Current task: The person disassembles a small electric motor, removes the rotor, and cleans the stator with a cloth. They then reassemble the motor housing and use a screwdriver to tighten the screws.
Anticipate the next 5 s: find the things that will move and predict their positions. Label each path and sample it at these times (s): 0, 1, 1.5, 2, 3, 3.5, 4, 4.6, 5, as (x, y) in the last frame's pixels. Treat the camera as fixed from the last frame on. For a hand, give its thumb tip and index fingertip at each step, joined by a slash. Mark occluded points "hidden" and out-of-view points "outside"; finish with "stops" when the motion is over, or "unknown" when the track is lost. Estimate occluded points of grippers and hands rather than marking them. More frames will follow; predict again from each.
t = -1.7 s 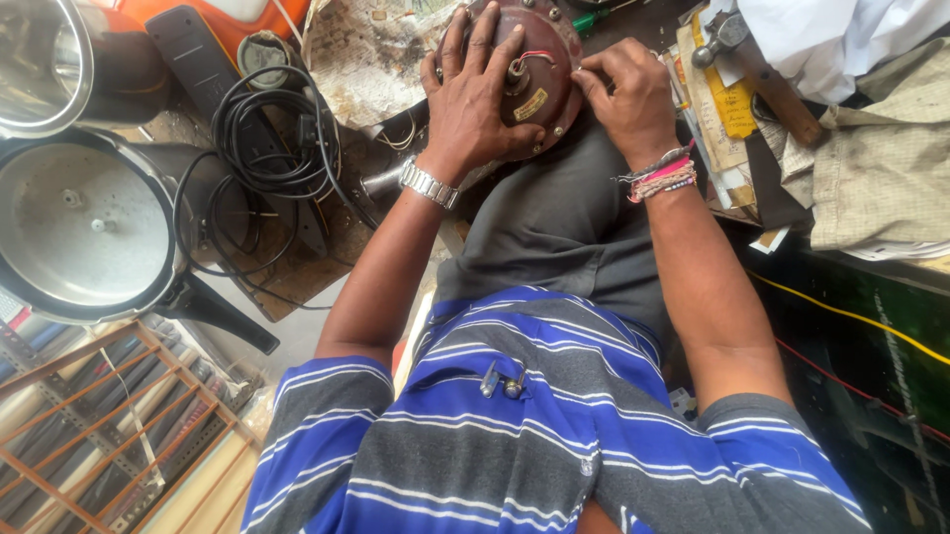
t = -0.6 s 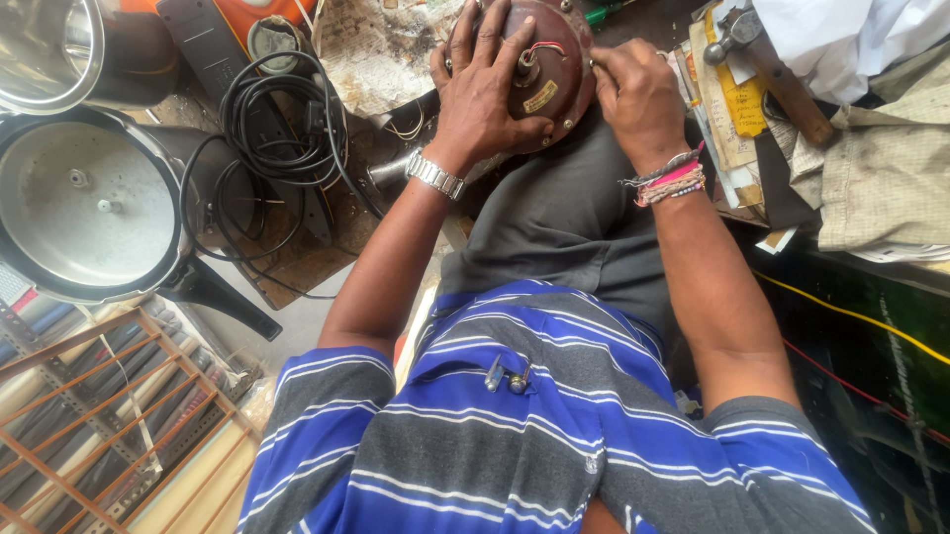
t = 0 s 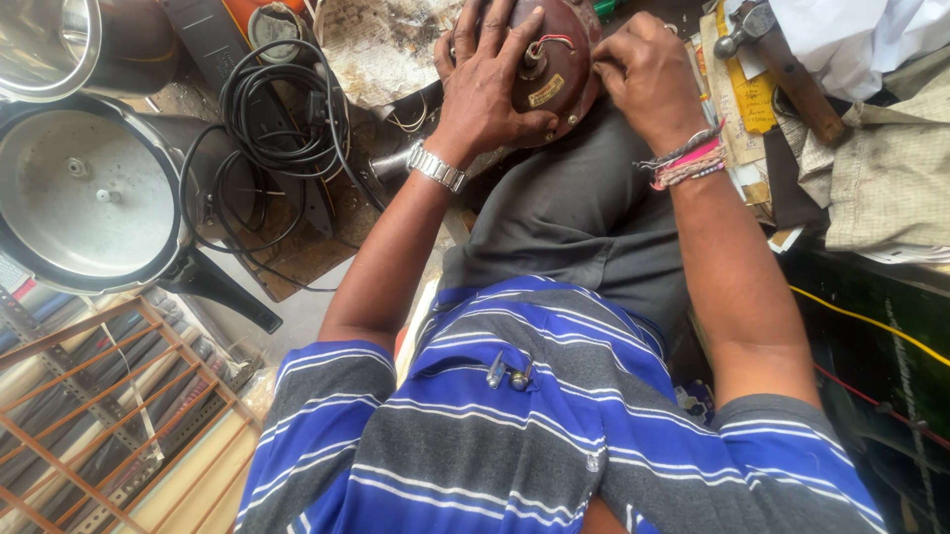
small green screwdriver: (606, 6) (606, 6) outside hidden hidden (614, 21) (605, 16) outside outside
small metal screw: (594, 58) (639, 24) hidden hidden (638, 19) stops
right hand: (603, 66)/(606, 58) (649, 21)/(654, 10) (627, 5)/outside outside (606, 75)/(596, 60) (599, 24)/(611, 11) (598, 0)/outside (700, 2)/outside (683, 28)/outside

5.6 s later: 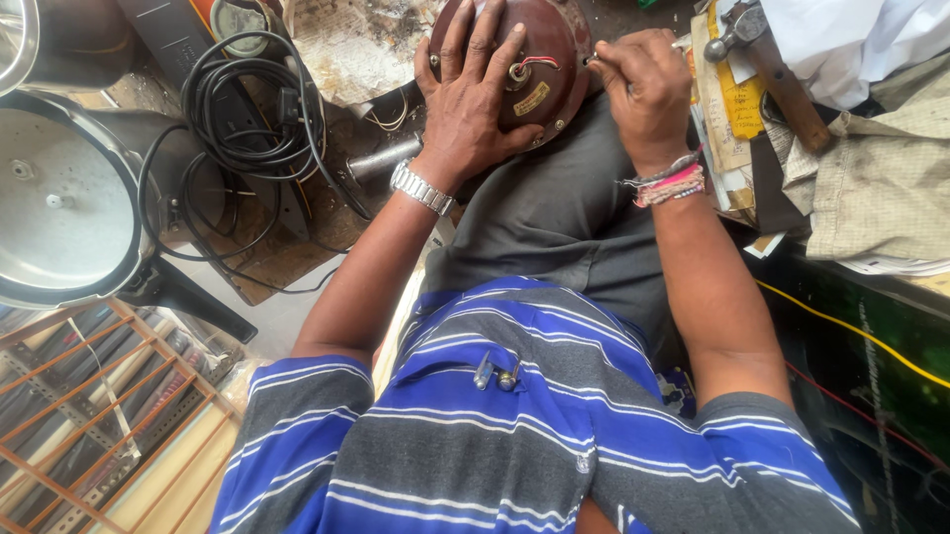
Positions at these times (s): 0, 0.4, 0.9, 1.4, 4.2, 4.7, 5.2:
round maroon motor housing: (521, 70) (522, 69) (515, 64) (515, 63) (512, 46) (503, 66) (504, 62)
large black and orange screwdriver: hidden hidden hidden hidden outside (731, 8) (675, 26)
small metal screw: (592, 58) (585, 61) (577, 62) (586, 53) (574, 41) stops
left hand: (534, 136)/(520, 29) (535, 137)/(518, 26) (534, 135)/(515, 23) (535, 134)/(517, 20) (537, 125)/(510, 11) (521, 114)/outside (527, 109)/outside
right hand: (590, 61)/(604, 49) (604, 67)/(598, 42) (578, 59)/(597, 54) (591, 62)/(592, 41) outside (707, 16)/outside (657, 20)/outside

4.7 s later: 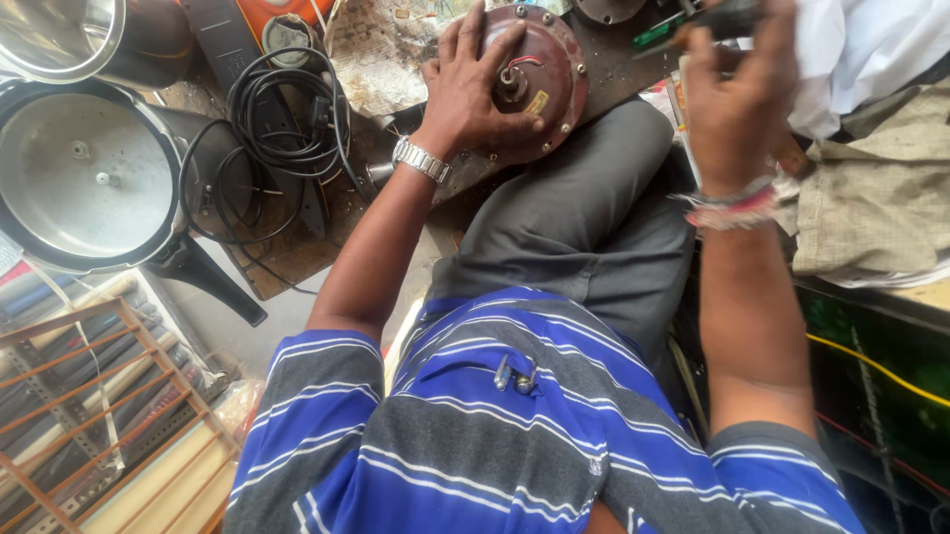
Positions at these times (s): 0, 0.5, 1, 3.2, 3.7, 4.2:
large black and orange screwdriver: (712, 21) (666, 34) (644, 35) hidden (636, 8) hidden
right hand: (693, 31)/outside (652, 32)/outside (638, 49)/(660, 2) unknown

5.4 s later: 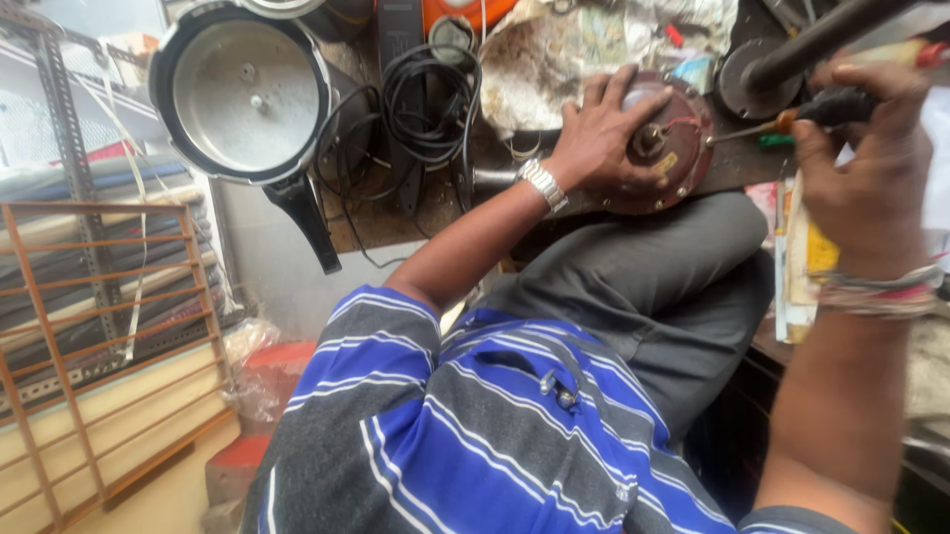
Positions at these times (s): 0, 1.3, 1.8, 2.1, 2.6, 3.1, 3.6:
round maroon motor housing: (650, 144) (654, 144) (655, 145) (656, 142) (654, 151) (632, 145) (631, 147)
large black and orange screwdriver: (805, 116) (795, 123) (794, 125) (811, 104) (806, 90) (812, 135) (801, 127)
left hand: (655, 189)/(664, 93) (658, 187)/(673, 95) (660, 188)/(676, 94) (661, 186)/(678, 90) (666, 184)/(674, 89) (644, 180)/(646, 79) (650, 176)/(643, 83)
right hand: (795, 120)/(855, 79) (801, 112)/(862, 85) (801, 113)/(844, 92) (808, 115)/(833, 70) (794, 97)/(854, 51) (806, 134)/(877, 109) (787, 118)/(858, 95)

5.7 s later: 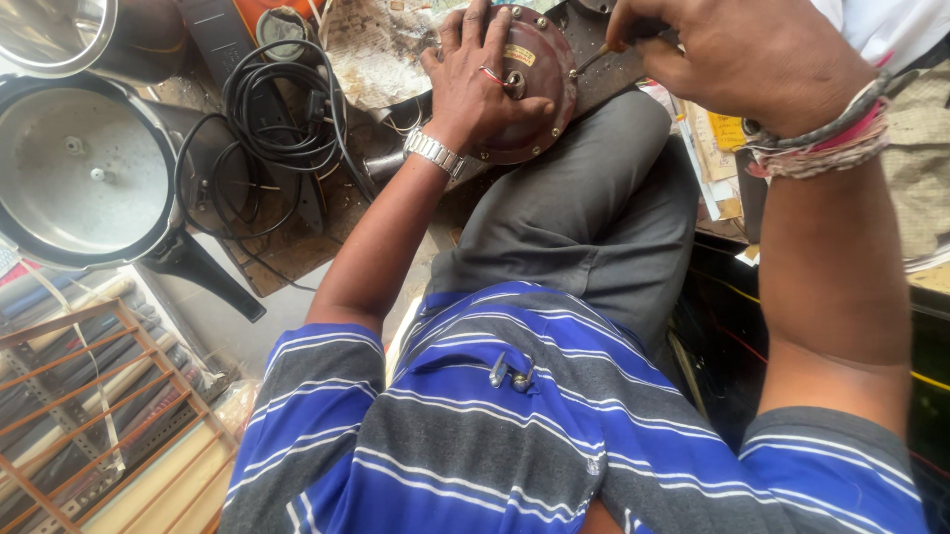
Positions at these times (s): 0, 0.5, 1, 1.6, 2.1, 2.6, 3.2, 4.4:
large black and orange screwdriver: (623, 39) (658, 16) (595, 21) (581, 22) (581, 22) (581, 22) (581, 22) outside
right hand: (634, 55)/(629, 43) (711, 31)/(708, 16) (610, 71)/(592, 43) (576, 79)/(575, 68) (577, 80)/(573, 67) (581, 76)/(575, 49) (573, 74)/(579, 65) (675, 11)/outside

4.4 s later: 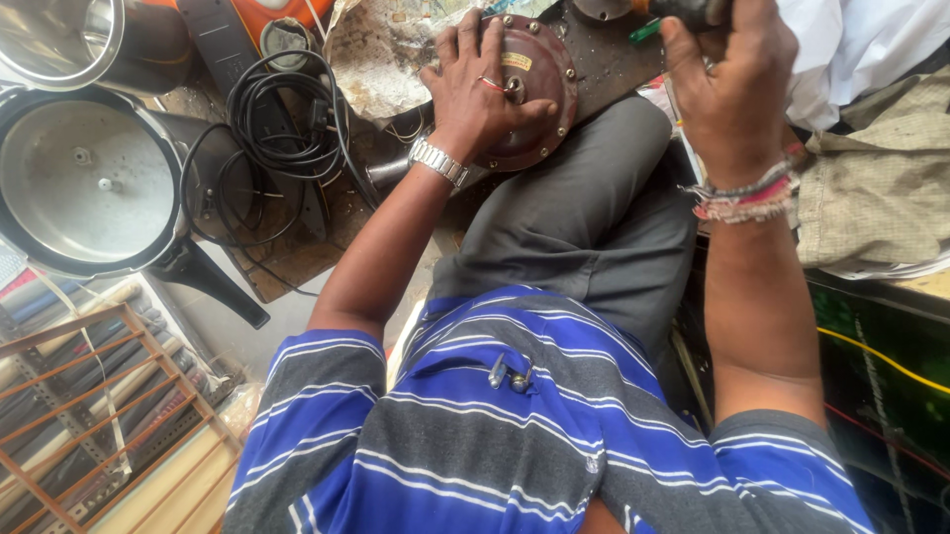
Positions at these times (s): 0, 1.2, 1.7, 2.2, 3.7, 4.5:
large black and orange screwdriver: (663, 7) (649, 70) (621, 27) (628, 23) (629, 20) (627, 38)
right hand: (668, 24)/outside (696, 79)/(672, 45) (609, 31)/outside (607, 42)/outside (612, 29)/outside (631, 48)/(637, 2)

